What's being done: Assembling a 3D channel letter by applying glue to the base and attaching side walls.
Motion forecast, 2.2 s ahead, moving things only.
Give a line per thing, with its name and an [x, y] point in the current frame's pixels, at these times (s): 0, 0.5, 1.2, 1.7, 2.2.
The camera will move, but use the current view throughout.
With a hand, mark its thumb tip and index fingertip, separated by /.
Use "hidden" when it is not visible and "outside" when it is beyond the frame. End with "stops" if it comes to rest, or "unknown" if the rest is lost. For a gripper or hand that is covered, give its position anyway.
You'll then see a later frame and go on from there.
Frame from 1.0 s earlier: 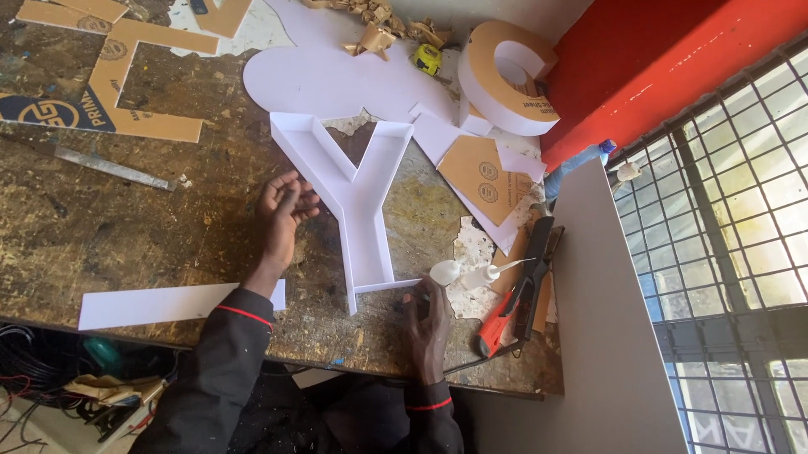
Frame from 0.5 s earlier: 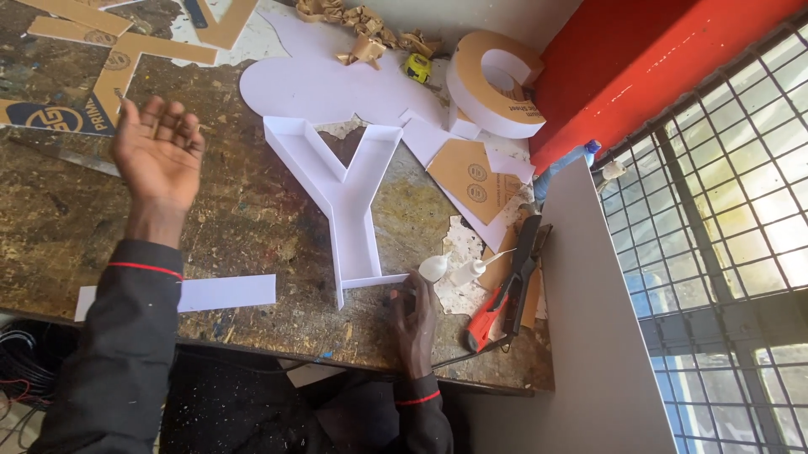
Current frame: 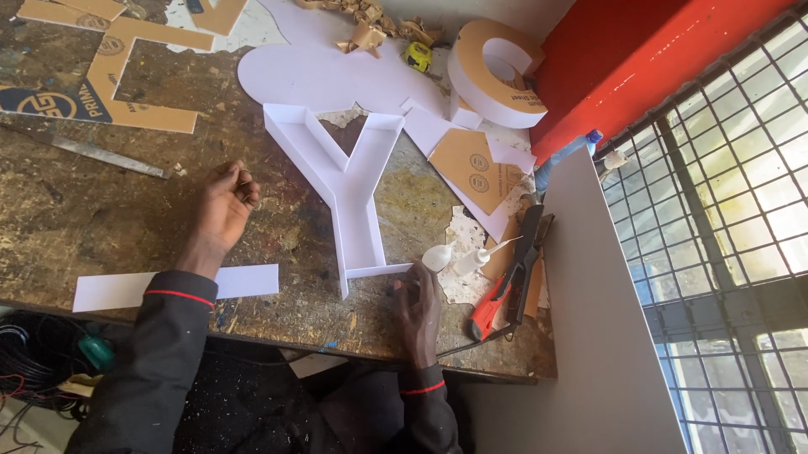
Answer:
left hand: [238, 165]/[238, 165] [202, 162]/[222, 164] [203, 162]/[226, 165] [182, 161]/[221, 159] [191, 162]/[222, 156]
right hand: [400, 283]/[412, 263] [400, 284]/[413, 262] [400, 283]/[412, 261] [396, 292]/[409, 271] [386, 285]/[393, 263]

